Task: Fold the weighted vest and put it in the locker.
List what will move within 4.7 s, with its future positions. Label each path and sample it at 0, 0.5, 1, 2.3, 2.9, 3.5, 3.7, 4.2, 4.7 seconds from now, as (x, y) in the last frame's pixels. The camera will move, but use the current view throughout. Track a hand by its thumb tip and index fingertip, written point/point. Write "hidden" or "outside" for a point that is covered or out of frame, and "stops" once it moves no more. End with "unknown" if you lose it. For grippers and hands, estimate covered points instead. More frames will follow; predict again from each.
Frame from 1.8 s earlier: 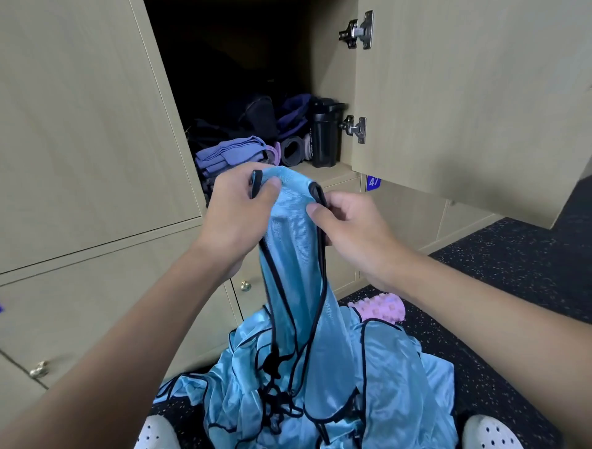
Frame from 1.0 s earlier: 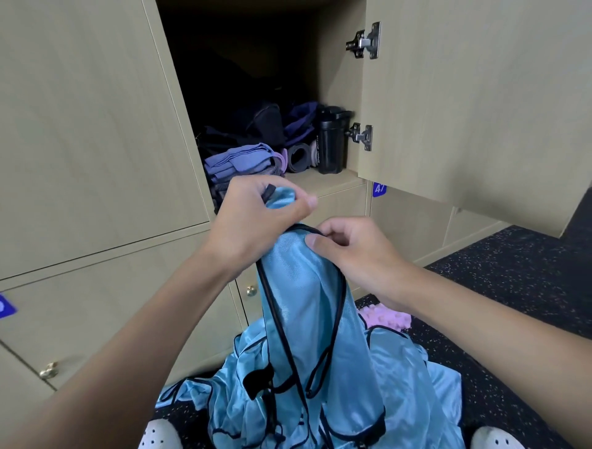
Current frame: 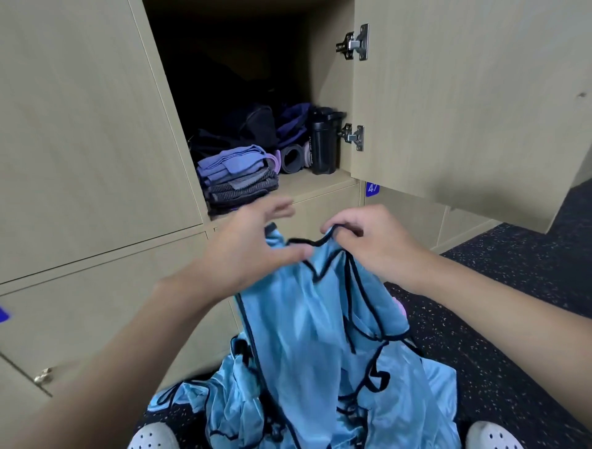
light blue vest with black trim: (310, 338) (306, 330) (269, 319) (316, 355) (296, 351) (307, 340) (306, 338) (304, 337) (311, 330)
left hand: (313, 255)/(298, 207) (304, 217)/(295, 230) (263, 186)/(259, 200) (330, 247)/(323, 234) (297, 225)/(301, 216) (303, 228)/(300, 210) (293, 221)/(292, 209) (312, 229)/(308, 210) (300, 219)/(294, 221)
right hand: (336, 229)/(318, 233) (333, 243)/(328, 239) (322, 276)/(323, 280) (328, 220)/(326, 230) (321, 271)/(321, 262) (357, 231)/(340, 214) (359, 218)/(351, 211) (355, 210)/(349, 211) (359, 205)/(348, 206)

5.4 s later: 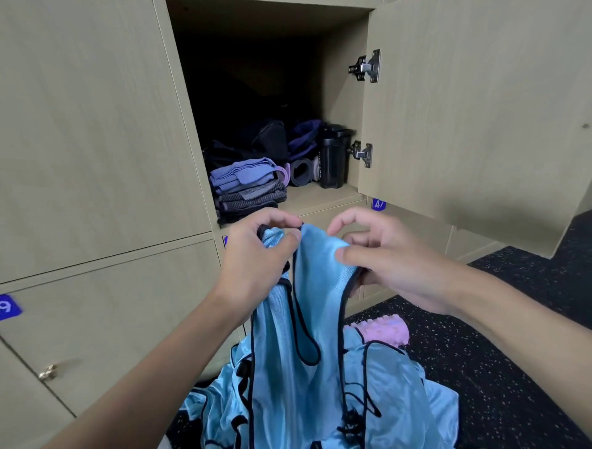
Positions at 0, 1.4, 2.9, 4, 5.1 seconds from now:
light blue vest with black trim: (298, 347) (317, 349) (333, 287) (350, 309) (338, 302)
left hand: (297, 231)/(302, 226) (313, 227)/(302, 228) (295, 148)/(289, 164) (326, 223)/(281, 170) (296, 215)/(266, 171)
right hand: (334, 255)/(326, 243) (305, 256)/(302, 253) (332, 171)/(353, 174) (340, 213)/(356, 143) (362, 208)/(402, 152)

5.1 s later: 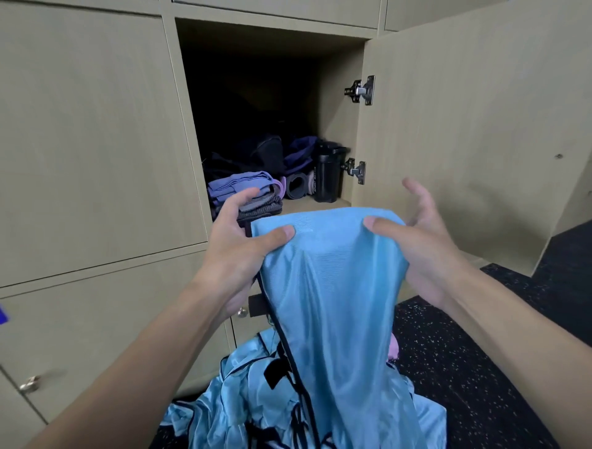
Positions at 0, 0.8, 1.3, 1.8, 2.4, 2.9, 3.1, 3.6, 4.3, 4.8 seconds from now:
light blue vest with black trim: (333, 315) (353, 327) (317, 324) (320, 325) (321, 325) (310, 321) (311, 326) (328, 331) (316, 318) (331, 333)
left hand: (295, 230)/(267, 188) (349, 273)/(275, 197) (292, 237)/(263, 195) (288, 241)/(244, 191) (294, 261)/(289, 229) (287, 267)/(283, 262) (276, 277)/(270, 270) (287, 254)/(260, 273) (308, 251)/(310, 238) (325, 255)/(282, 223)
right hand: (357, 226)/(394, 174) (331, 236)/(372, 172) (331, 258)/(363, 188) (324, 268)/(350, 200) (363, 234)/(364, 217) (344, 273)/(349, 240) (349, 258)/(355, 260) (356, 265)/(368, 268) (348, 245)/(348, 218) (315, 256)/(344, 205)

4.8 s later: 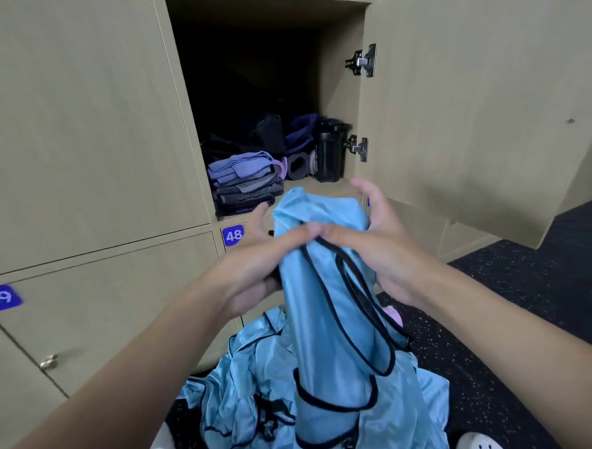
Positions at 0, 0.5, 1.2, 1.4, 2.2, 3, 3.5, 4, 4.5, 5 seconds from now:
light blue vest with black trim: (331, 305) (313, 283) (313, 260) (314, 259) (324, 258) (319, 187) (305, 183) (301, 183) (297, 180) (297, 179)
left hand: (324, 228)/(281, 199) (315, 224)/(296, 191) (309, 233)/(276, 188) (307, 221)/(273, 191) (318, 265)/(313, 224) (315, 186)/(310, 165) (301, 183)/(293, 179) (295, 186)/(289, 172) (289, 184)/(286, 174) (290, 186)/(281, 178)
right hand: (314, 230)/(343, 178) (314, 261)/(317, 239) (312, 262)/(345, 158) (315, 269)/(317, 180) (328, 271)/(323, 196) (319, 180)/(327, 164) (307, 179)/(312, 166) (301, 184)/(307, 168) (299, 182)/(301, 174) (296, 186)/(298, 177)

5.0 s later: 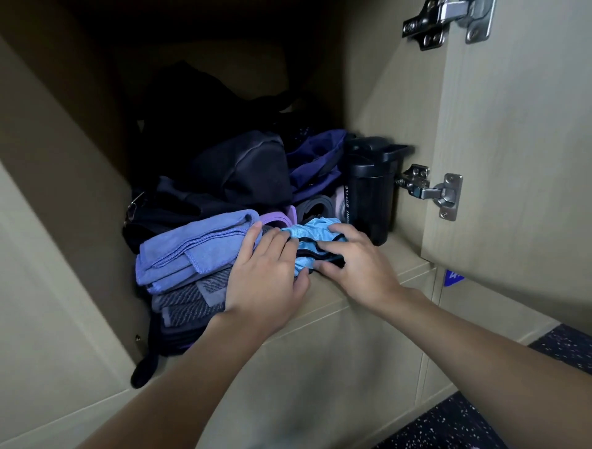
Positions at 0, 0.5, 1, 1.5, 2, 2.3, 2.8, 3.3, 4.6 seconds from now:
left hand: (302, 268)/(285, 248) (335, 301)/(328, 278) outside outside outside outside outside outside outside
right hand: (312, 261)/(316, 241) (369, 321)/(364, 278) outside outside outside outside outside outside outside

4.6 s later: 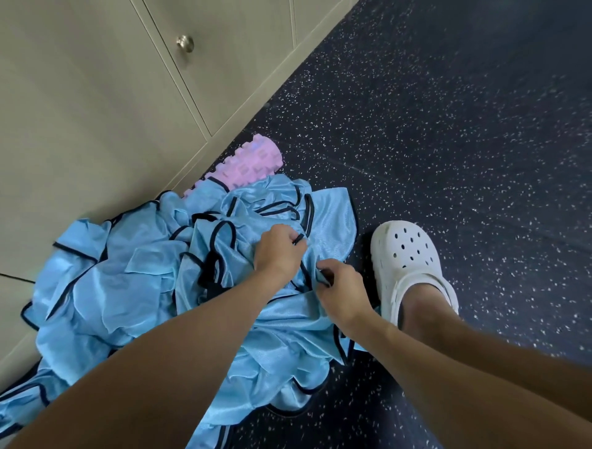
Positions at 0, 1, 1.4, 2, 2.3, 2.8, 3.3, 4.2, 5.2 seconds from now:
light blue vest with black trim: (273, 301) (249, 320) (249, 320) (251, 301) (114, 316) hidden hidden hidden hidden
left hand: (304, 237)/(295, 252) (172, 127)/(175, 117) (223, 222)/(226, 216) (215, 210)/(217, 211) (100, 46)/(102, 60) unknown
right hand: (325, 283)/(317, 281) (241, 121)/(244, 138) (275, 216)/(270, 220) (244, 218)/(251, 221) (161, 112)/(169, 82) unknown

